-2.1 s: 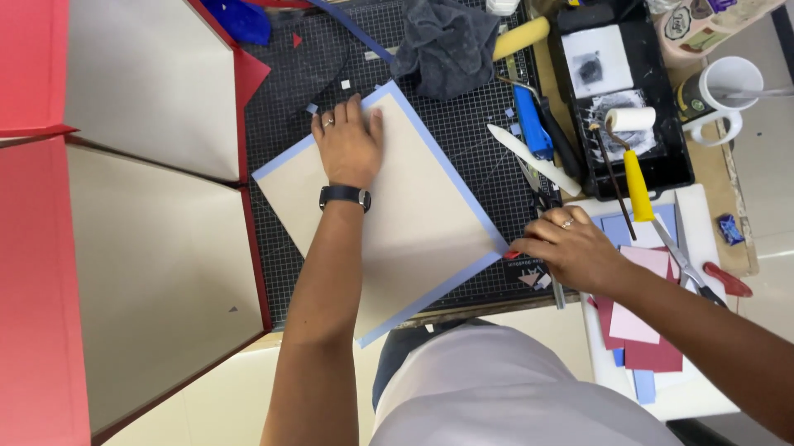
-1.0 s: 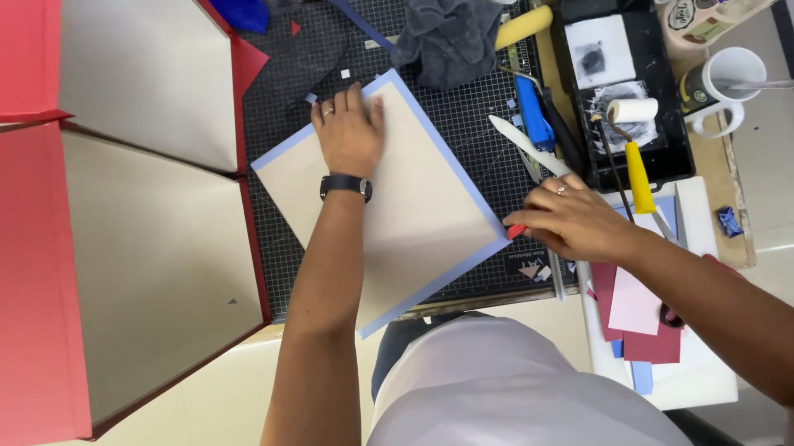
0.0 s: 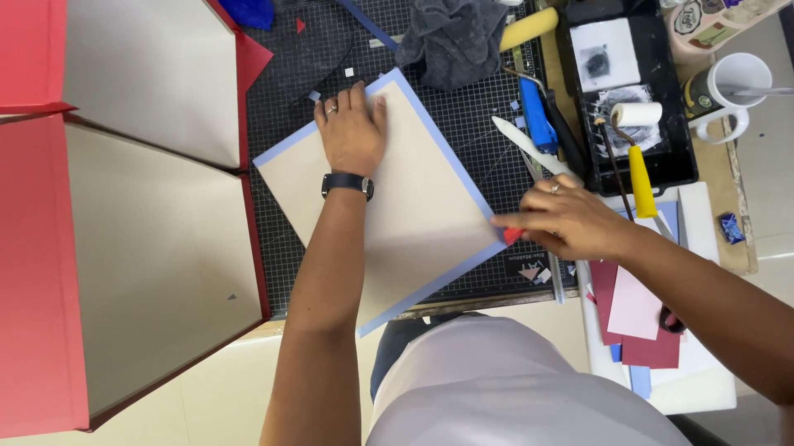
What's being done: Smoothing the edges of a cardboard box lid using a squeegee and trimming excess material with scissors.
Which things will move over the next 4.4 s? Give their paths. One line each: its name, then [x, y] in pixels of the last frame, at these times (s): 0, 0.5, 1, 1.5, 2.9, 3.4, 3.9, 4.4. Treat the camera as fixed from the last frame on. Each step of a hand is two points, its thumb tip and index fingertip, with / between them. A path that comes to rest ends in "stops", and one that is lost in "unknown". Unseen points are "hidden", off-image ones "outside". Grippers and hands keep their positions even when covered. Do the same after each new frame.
red squeegee: [512, 234] [433, 124] [401, 84] [386, 57] [485, 216] [408, 93] [505, 212] [385, 52]
right hand: [523, 233]/[495, 223] [445, 125]/[420, 101] [412, 84]/[388, 61] [395, 61]/[373, 31] [505, 212]/[478, 203] [426, 93]/[391, 75] [509, 218]/[495, 193] [396, 58]/[376, 28]

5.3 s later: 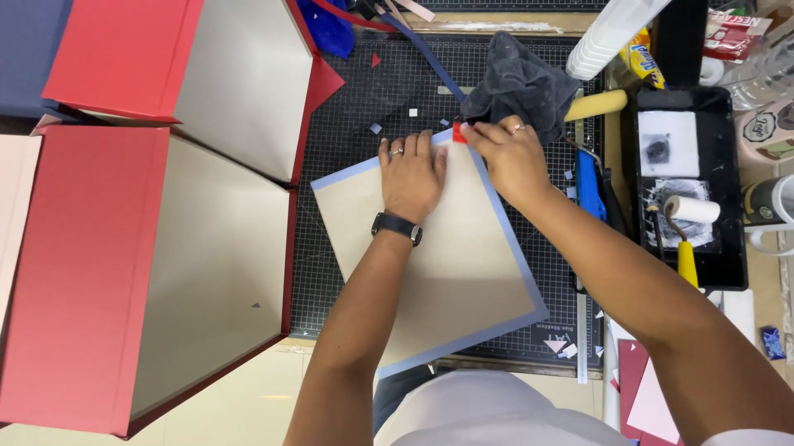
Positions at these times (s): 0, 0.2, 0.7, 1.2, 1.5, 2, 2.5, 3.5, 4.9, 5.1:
red squeegee: [460, 133] [466, 120] [461, 161] [470, 104] [462, 108] [506, 280] [454, 132] [571, 279] [530, 195] [502, 135]
right hand: [481, 144]/[461, 133] [492, 123]/[471, 118] [488, 160]/[464, 158] [504, 119]/[475, 93] [491, 117]/[472, 106] [534, 283]/[506, 278] [479, 129]/[458, 122] [569, 277]/[576, 257] [523, 193]/[537, 177] [501, 139]/[512, 120]

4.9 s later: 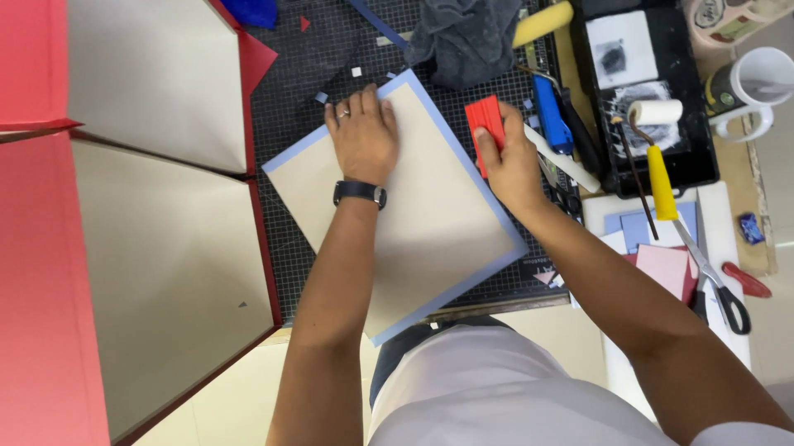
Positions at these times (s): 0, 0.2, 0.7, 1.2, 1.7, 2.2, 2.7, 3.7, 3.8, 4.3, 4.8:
cardboard box lid with blue edges: [397, 206] [397, 210] [393, 209] [397, 209] [396, 209] [398, 207] [395, 204] [367, 171] [376, 151] [432, 210] [410, 226]
red squeegee: [485, 129] [446, 71] [410, 22] [412, 89] [401, 69] [410, 97] [551, 276] [549, 226] stops
left hand: [386, 103]/[373, 89] [385, 104]/[370, 88] [381, 102]/[367, 86] [383, 102]/[371, 89] [383, 101]/[369, 84] [385, 105]/[372, 87] [383, 100]/[368, 75] [300, 241]/[250, 207] [263, 269]/[192, 204] [285, 192]/[299, 147] [399, 134]/[396, 107]
right hand: [478, 129]/[491, 109] [445, 77]/[453, 53] [407, 26]/[410, 3] [430, 88]/[407, 81] [431, 63]/[399, 62] [444, 85]/[411, 87] [587, 289]/[552, 276] [502, 165]/[488, 128] [603, 164]/[544, 120] [538, 269]/[521, 234] [570, 243]/[567, 237]

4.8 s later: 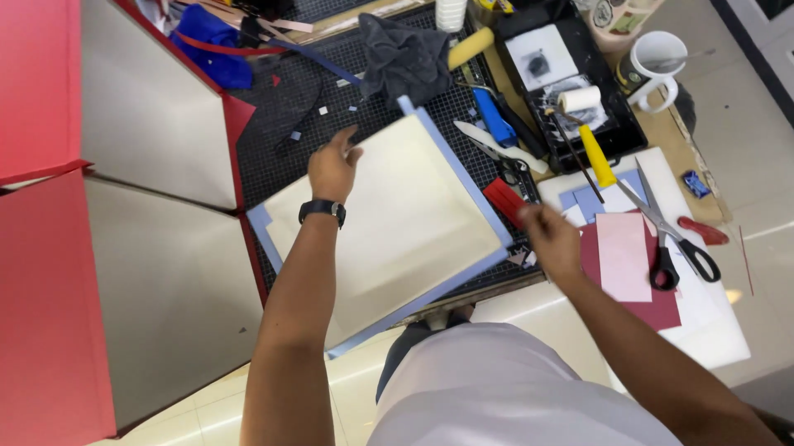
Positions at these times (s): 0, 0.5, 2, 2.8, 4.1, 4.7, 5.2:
cardboard box lid with blue edges: [385, 229] [383, 236] [361, 221] [358, 218] [355, 218] [381, 221] [410, 244]
small black-handled scissors: [506, 166] [502, 162] [521, 205] [527, 210] [507, 213] [460, 233] [488, 177]
left hand: [360, 150]/[354, 127] [443, 163]/[447, 135] [494, 209]/[489, 148] [491, 209]/[492, 149] [486, 212]/[496, 157] [303, 139]/[282, 109] [314, 197]/[293, 165]
right hand: [522, 214]/[519, 210] [503, 177]/[517, 166] [530, 226]/[538, 223] [522, 229]/[530, 220] [494, 219]/[508, 221] [450, 246]/[457, 243] [489, 202]/[501, 195]

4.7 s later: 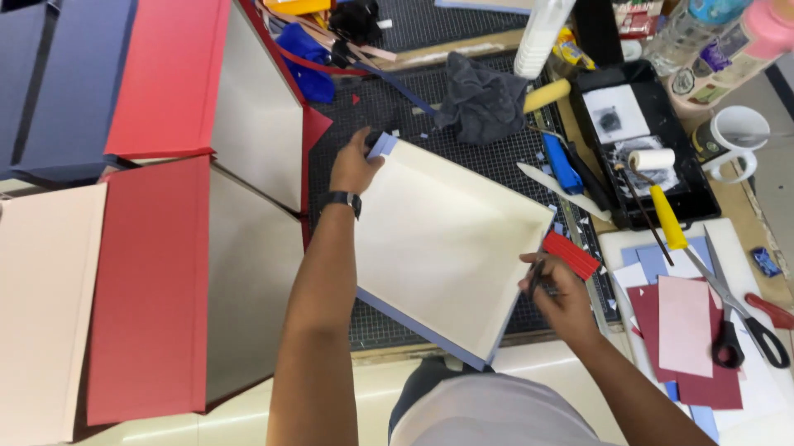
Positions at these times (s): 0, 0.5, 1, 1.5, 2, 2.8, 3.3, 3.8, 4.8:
cardboard box lid with blue edges: [440, 248] [478, 275] [482, 280] [481, 274] [476, 275] [476, 274] [471, 266] [451, 234] [432, 223]
small black-handled scissors: [537, 273] [577, 223] [479, 200] [436, 184] [422, 187] [420, 184] [459, 166] [515, 211] [612, 265]
left hand: [382, 159]/[368, 130] [391, 215]/[375, 182] [391, 192]/[386, 188] [390, 192]/[389, 189] [388, 191]/[388, 187] [388, 190]/[387, 185] [387, 234]/[363, 195] [458, 133]/[475, 113] [546, 243]/[569, 201]
right hand: [521, 283]/[528, 282] [568, 246]/[582, 242] [490, 221]/[496, 208] [448, 202]/[459, 189] [436, 199]/[445, 189] [435, 190]/[442, 189] [466, 184]/[481, 181] [518, 235]/[528, 228] [599, 285]/[608, 291]

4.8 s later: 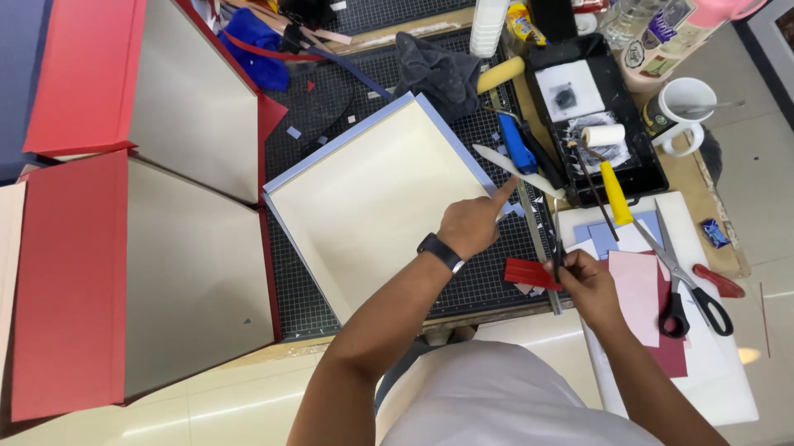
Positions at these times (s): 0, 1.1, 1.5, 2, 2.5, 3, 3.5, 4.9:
cardboard box lid with blue edges: [378, 211] [363, 217] [357, 234] [357, 244] [357, 250] [356, 250] [358, 252] [356, 230]
small black-handled scissors: [557, 245] [528, 246] [494, 233] [493, 234] [493, 236] [487, 237] [486, 240] [533, 232]
thin dark glue brush: [597, 196] [597, 196] [597, 196] [597, 196] [597, 196] [597, 196] [597, 196] [591, 174]
left hand: [492, 226]/[512, 182] [468, 241]/[474, 217] [462, 249]/[469, 216] [466, 256]/[473, 222] [466, 263]/[474, 228] [468, 267]/[475, 231] [468, 271]/[474, 236] [386, 137]/[387, 120]
right hand: [545, 266]/[554, 272] [532, 266]/[540, 257] [507, 255]/[514, 233] [507, 254]/[514, 227] [507, 258]/[516, 230] [499, 257]/[510, 228] [498, 256]/[503, 241] [592, 231]/[604, 210]

